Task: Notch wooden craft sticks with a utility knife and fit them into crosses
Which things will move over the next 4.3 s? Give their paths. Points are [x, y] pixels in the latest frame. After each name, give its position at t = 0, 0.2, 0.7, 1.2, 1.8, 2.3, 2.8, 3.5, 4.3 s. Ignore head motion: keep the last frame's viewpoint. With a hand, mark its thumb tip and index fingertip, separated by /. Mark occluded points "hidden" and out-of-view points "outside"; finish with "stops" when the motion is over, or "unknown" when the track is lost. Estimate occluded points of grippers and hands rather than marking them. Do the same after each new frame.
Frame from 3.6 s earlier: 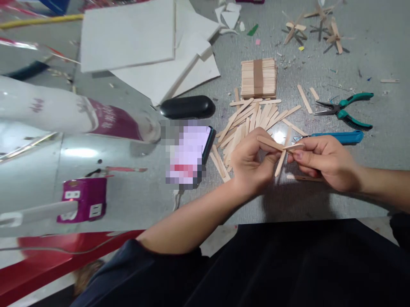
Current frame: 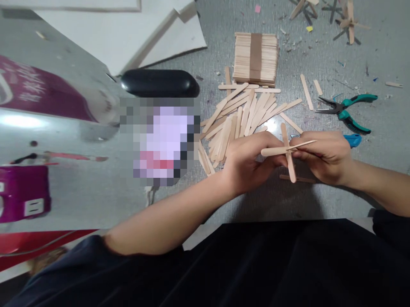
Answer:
wooden craft stick cross: [288, 150] [287, 151] [285, 152] [283, 151] [281, 159] [284, 148] [283, 145] [287, 136] [300, 113]
left hand: [296, 162]/[289, 161] [295, 161]/[287, 166] [295, 167]/[279, 162] [296, 161]/[282, 158] [284, 156]/[284, 158] [291, 156]/[287, 155] [293, 152]/[283, 151] [289, 148]/[283, 146] [291, 151]/[292, 148]
right hand: [291, 156]/[283, 162] [290, 159]/[284, 165] [282, 172]/[307, 177] [287, 165]/[303, 177] [287, 164]/[282, 169] [287, 155]/[290, 168] [287, 151]/[289, 162] [291, 143]/[290, 139] [304, 114]/[303, 116]

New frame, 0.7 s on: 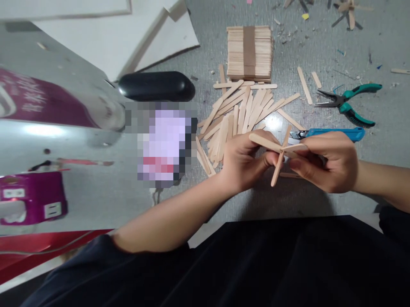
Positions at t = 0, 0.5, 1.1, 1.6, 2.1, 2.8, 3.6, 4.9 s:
wooden craft stick cross: [282, 150] [279, 149] [278, 157] [281, 146] [280, 142] [284, 133] [298, 108] [301, 105]
pink-handled knife: [317, 149] [317, 149] [317, 149] [317, 149] [317, 149] [317, 149] [317, 149] [309, 141]
left hand: [291, 165]/[277, 160] [293, 159]/[280, 156] [281, 153]/[281, 156] [288, 153]/[284, 153] [290, 149]/[282, 148] [287, 145]/[282, 143] [289, 149]/[290, 145] [282, 159]/[280, 164]
right hand: [279, 171]/[306, 175] [283, 163]/[302, 175] [285, 161]/[279, 167] [284, 153]/[287, 166] [284, 149]/[287, 160] [289, 140]/[287, 136] [302, 109]/[302, 111] [316, 146]/[318, 148]

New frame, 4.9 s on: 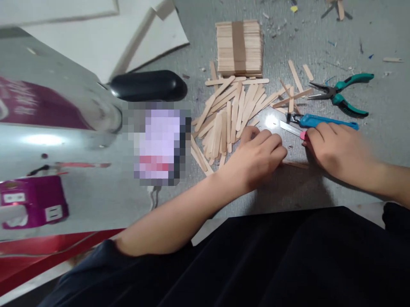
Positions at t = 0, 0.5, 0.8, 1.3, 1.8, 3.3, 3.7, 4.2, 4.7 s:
notched wooden craft stick: [297, 165] [294, 159] [292, 134] [292, 140] [296, 130] [294, 145] [292, 145] [290, 156] [294, 159]
pink-handled knife: [304, 135] [309, 137] [321, 126] [309, 142] [312, 145] [301, 160] [304, 159] [303, 167] [300, 173]
left hand: [278, 154]/[276, 159] [273, 152]/[278, 159] [275, 139]/[274, 133] [287, 149]/[286, 153] [297, 146]/[277, 152] [302, 169]/[289, 171] [298, 168]/[287, 172] [299, 173]/[283, 179] [313, 186]/[283, 179]
right hand: [311, 139]/[313, 142] [311, 135]/[313, 138] [316, 124]/[318, 131] [304, 147]/[305, 144] [306, 153]/[305, 155] [294, 168]/[297, 167] [296, 168]/[305, 168] [301, 175]/[308, 171] [298, 183]/[299, 175]

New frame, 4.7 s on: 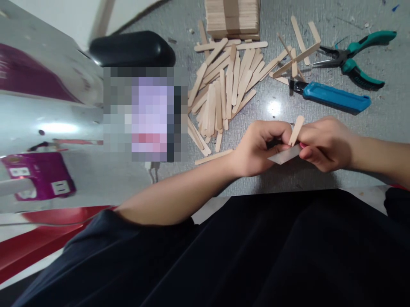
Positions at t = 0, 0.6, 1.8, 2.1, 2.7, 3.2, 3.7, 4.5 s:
notched wooden craft stick: [295, 134] [291, 137] [292, 142] [294, 140] [294, 146] [296, 146] [296, 144] [297, 123]
pink-handled knife: [300, 148] [302, 148] [301, 154] [300, 153] [306, 152] [302, 157] [300, 156] [302, 133]
left hand: [314, 161]/[282, 156] [308, 156]/[279, 158] [316, 166]/[280, 161] [313, 166]/[282, 160] [308, 167]/[282, 164] [305, 165]/[284, 166] [299, 165]/[280, 163] [320, 161]/[294, 148]
right hand: [298, 158]/[300, 155] [300, 158]/[303, 154] [296, 167]/[302, 158] [294, 167]/[300, 158] [302, 166]/[310, 155] [297, 171]/[300, 155] [295, 170]/[295, 154] [308, 131]/[301, 164]

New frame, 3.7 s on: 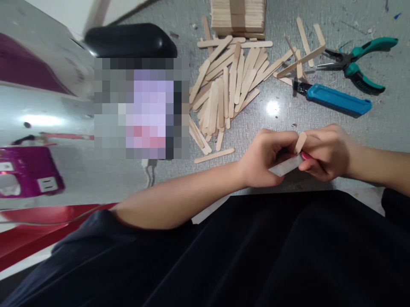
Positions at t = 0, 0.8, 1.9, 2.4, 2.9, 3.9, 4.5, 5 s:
notched wooden craft stick: [299, 145] [303, 124] [292, 111] [292, 111] [294, 113] [296, 121] [294, 122] [298, 125]
pink-handled knife: [302, 157] [308, 134] [316, 129] [316, 129] [313, 129] [314, 134] [309, 136] [314, 124]
left hand: [301, 166]/[283, 164] [326, 162]/[298, 149] [306, 145]/[288, 146] [306, 139]/[286, 145] [311, 134]/[289, 145] [315, 151]/[285, 158] [303, 149]/[286, 160] [307, 149]/[289, 160]
right hand: [298, 170]/[296, 154] [314, 132]/[304, 165] [316, 135]/[330, 142] [315, 140]/[324, 144] [313, 136]/[322, 145] [313, 138]/[329, 148] [306, 140]/[324, 150] unknown

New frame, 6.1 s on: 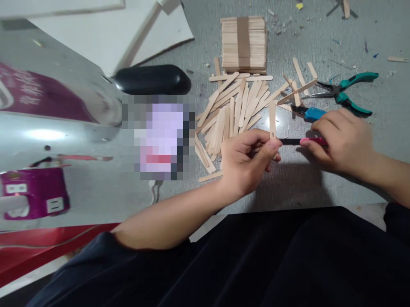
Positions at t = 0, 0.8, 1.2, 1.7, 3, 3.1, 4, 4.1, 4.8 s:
notched wooden craft stick: [273, 125] [271, 122] [283, 134] [283, 134] [284, 134] [285, 134] [291, 138] [288, 135] [288, 136]
blue utility knife: [317, 115] [329, 137] [319, 147] stops
left hand: [285, 138]/[276, 151] [289, 137]/[277, 148] [302, 157]/[282, 166] [297, 156]/[283, 169] [295, 164]/[282, 169] [294, 161]/[283, 171] [295, 166]/[288, 170] [298, 168]/[285, 171] [297, 163]/[285, 170]
right hand: [300, 144]/[311, 136] [321, 145]/[317, 141] [310, 164]/[304, 145] [309, 163]/[305, 145] [310, 163]/[304, 148] [311, 163]/[304, 147] [315, 163]/[310, 150] [313, 160]/[310, 145] [315, 161]/[309, 148]

